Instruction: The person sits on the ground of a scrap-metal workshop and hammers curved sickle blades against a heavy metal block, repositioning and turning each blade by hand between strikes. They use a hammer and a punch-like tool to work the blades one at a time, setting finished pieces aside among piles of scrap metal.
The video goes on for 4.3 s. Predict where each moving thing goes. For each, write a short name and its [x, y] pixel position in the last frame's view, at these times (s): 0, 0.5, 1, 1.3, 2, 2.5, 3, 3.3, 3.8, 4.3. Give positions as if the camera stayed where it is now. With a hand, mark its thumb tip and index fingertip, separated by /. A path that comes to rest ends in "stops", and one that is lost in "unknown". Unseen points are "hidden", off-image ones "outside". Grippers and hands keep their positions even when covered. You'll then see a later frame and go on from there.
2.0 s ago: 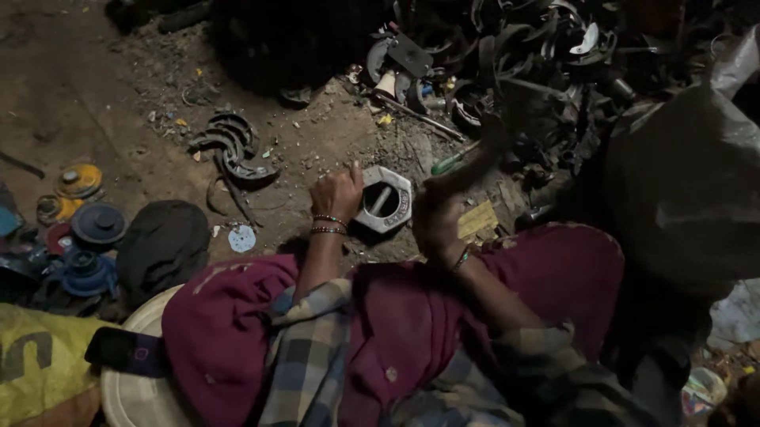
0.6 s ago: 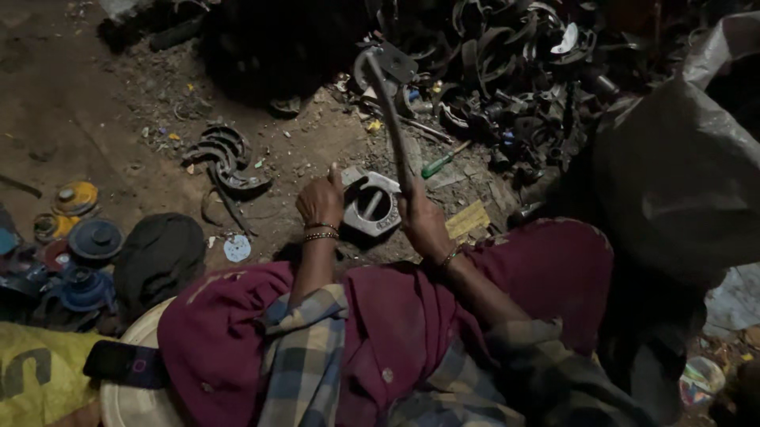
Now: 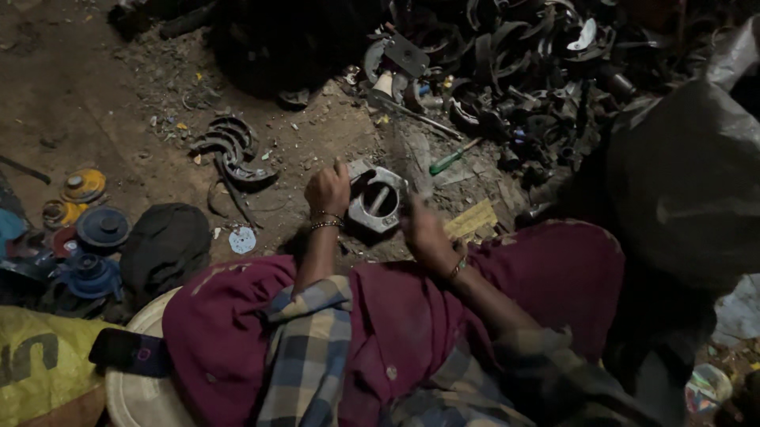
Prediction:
long curved sickle blade: [410, 160] [412, 152] [408, 162] [438, 111] [419, 149] [428, 160] [444, 144] [434, 102] [421, 107] [420, 107]
curved metal brake shoe: [356, 170] [359, 174] [363, 176] [365, 177] [370, 177] [370, 176] [373, 175] [371, 176] [362, 170] [361, 167]
left hand: [340, 154]/[337, 179] [342, 159]/[337, 184] [347, 159]/[340, 183] [355, 169]/[348, 165] [359, 163]/[351, 188] [359, 161]/[351, 186] [362, 161]/[353, 186] [362, 163]/[353, 183] [342, 155]/[338, 180] [343, 154]/[339, 179]
right hand: [406, 221]/[409, 206] [403, 211]/[405, 202] [403, 214]/[404, 206] [418, 198]/[425, 185] [412, 210]/[415, 201] [413, 204]/[419, 194] [413, 199]/[423, 186] [419, 197]/[428, 185] [417, 201]/[421, 190] [419, 200]/[426, 184]

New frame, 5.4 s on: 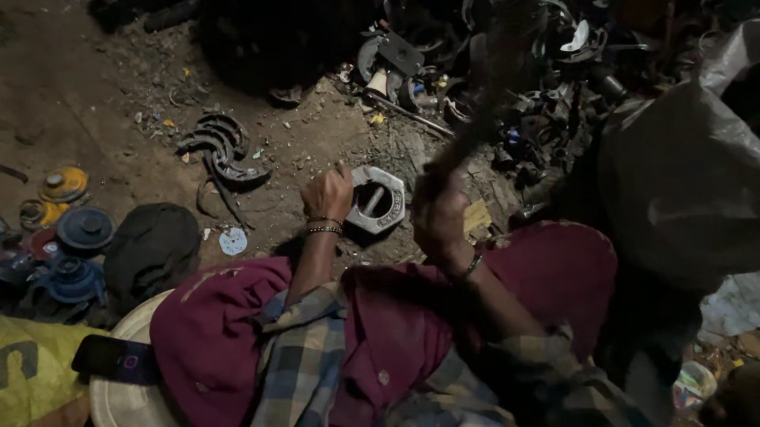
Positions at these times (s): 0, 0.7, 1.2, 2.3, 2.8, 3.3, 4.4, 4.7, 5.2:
long curved sickle blade: [477, 125] [390, 177] [393, 141] [394, 144] [382, 153] [379, 148] [370, 182] [396, 149] [390, 163]
curved metal brake shoe: [357, 176] [358, 176] [337, 167] [354, 166] [356, 168] [353, 171] [342, 177] [353, 169] [355, 184]
left hand: [344, 163]/[337, 186] [351, 163]/[341, 187] [351, 159]/[330, 171] [367, 176]/[353, 153] [359, 202]/[354, 195] [355, 197]/[356, 198] [362, 201]/[353, 199] [356, 176]/[348, 172] [329, 150]/[323, 172]
right hand: [424, 193]/[431, 184] [400, 215]/[403, 209] [394, 207]/[405, 198] [393, 208]/[398, 202] [389, 207]/[402, 202] [396, 210]/[402, 201] [395, 210]/[398, 212] [399, 206]/[410, 200] [393, 217]/[401, 211]

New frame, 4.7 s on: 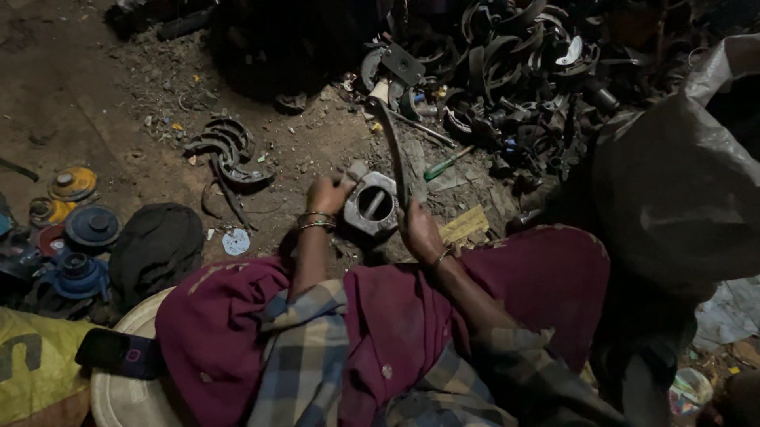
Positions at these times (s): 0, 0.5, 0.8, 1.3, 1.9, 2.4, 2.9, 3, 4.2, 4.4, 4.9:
long curved sickle blade: [397, 154] [390, 168] [382, 181] [371, 173] [370, 151] [374, 154] [381, 152] [381, 154] [388, 150] [385, 126] [387, 161]
curved metal brake shoe: [354, 173] [356, 188] [349, 186] [342, 177] [336, 183] [334, 180] [360, 170] [359, 170] [368, 172] stops
left hand: [358, 180]/[349, 176] [331, 155]/[324, 176] [346, 164]/[325, 161] [348, 201]/[346, 204] [346, 197]/[346, 199] [349, 197]/[349, 202] [357, 197]/[359, 191] [358, 199]/[359, 190] [368, 197]/[370, 196] stops
right hand: [399, 210]/[409, 204] [393, 221]/[400, 215] [386, 224]/[397, 219] [390, 224]/[397, 215] [391, 222]/[398, 213] [395, 221]/[399, 211] [397, 215]/[402, 208] [398, 216]/[403, 207] [395, 208]/[402, 192] [399, 208]/[403, 194] [401, 206]/[400, 199]

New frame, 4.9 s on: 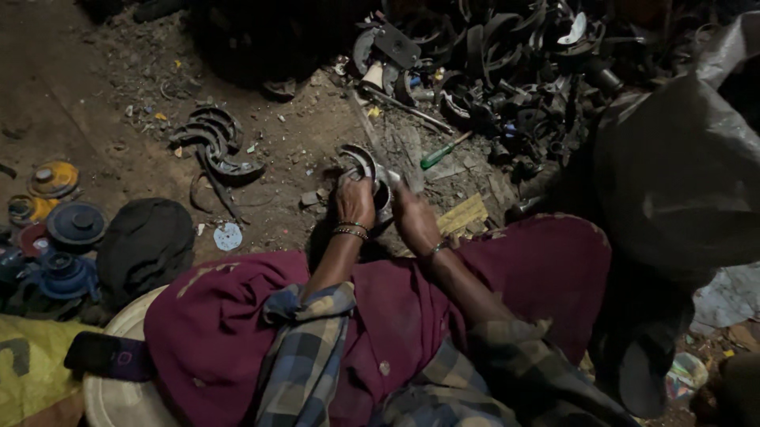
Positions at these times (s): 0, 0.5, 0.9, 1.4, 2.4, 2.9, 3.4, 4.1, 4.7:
long curved sickle blade: [380, 148] [384, 151] [378, 162] [398, 140] [382, 111] [402, 106] [428, 111] [407, 147] [410, 127]
left hand: [364, 184]/[366, 185] [363, 191]/[365, 188] [367, 188]/[366, 186] [370, 188]/[365, 187] [362, 177]/[351, 174] [361, 175]/[353, 174] [359, 180]/[351, 177] [358, 176]/[354, 174] [357, 169]/[354, 172]
right hand: [395, 194]/[394, 187] [400, 200]/[402, 184] [400, 206]/[399, 180] [394, 201]/[402, 199] [396, 195]/[403, 177] [408, 192]/[416, 182] [414, 191]/[424, 181] [412, 195]/[414, 198] [416, 193]/[422, 192]

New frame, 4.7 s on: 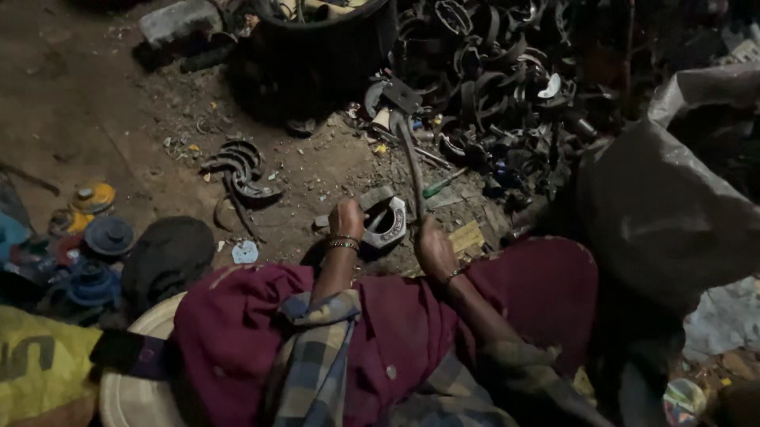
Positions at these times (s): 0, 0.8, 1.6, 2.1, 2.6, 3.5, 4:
long curved sickle blade: [412, 164] [404, 164] [373, 195] [412, 181] [411, 158] [412, 175] [402, 176]
curved metal brake shoe: [374, 197] [374, 200] [372, 200] [375, 200] [373, 201] [370, 194] [354, 200]
left hand: [363, 199]/[361, 202] [370, 211]/[359, 210] [367, 207]/[365, 203] [358, 196]/[357, 203] [362, 209]/[358, 205] [378, 199]/[356, 186] [343, 174]/[338, 196]
right hand: [417, 223]/[422, 222] [411, 228]/[419, 218] [404, 230]/[408, 225] [410, 229]/[416, 224] [415, 229]/[419, 224] [409, 235]/[414, 243] [398, 234]/[409, 234]

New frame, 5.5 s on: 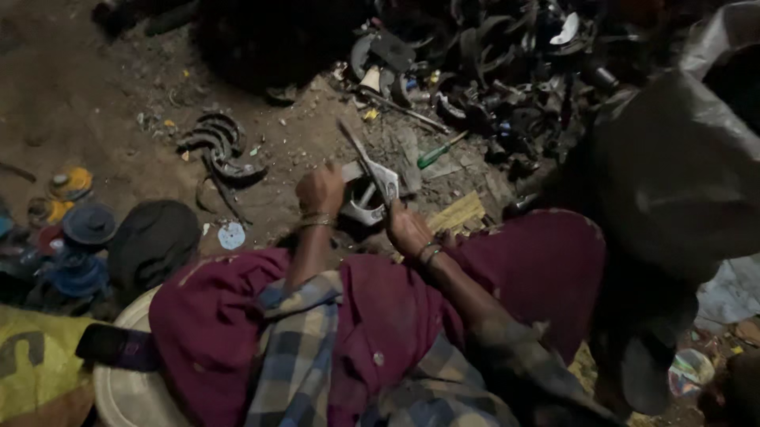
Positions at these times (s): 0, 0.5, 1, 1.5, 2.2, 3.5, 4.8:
long curved sickle blade: [365, 161] [364, 161] [364, 162] [367, 164] [431, 121] [390, 144] [413, 143]
curved metal brake shoe: [350, 172] [352, 175] [350, 171] [345, 166] [349, 167] [347, 165] [315, 156]
left hand: [337, 157]/[327, 177] [345, 155]/[334, 178] [337, 154]/[329, 178] [327, 146]/[324, 173] [331, 146]/[328, 174] [329, 146]/[323, 176] [359, 177]/[342, 153]
right hand: [386, 211]/[394, 200] [391, 210]/[395, 204] [387, 209]/[393, 203] [390, 211]/[398, 204] [405, 204]/[406, 193] [397, 202]/[408, 193] [449, 164]/[448, 153]

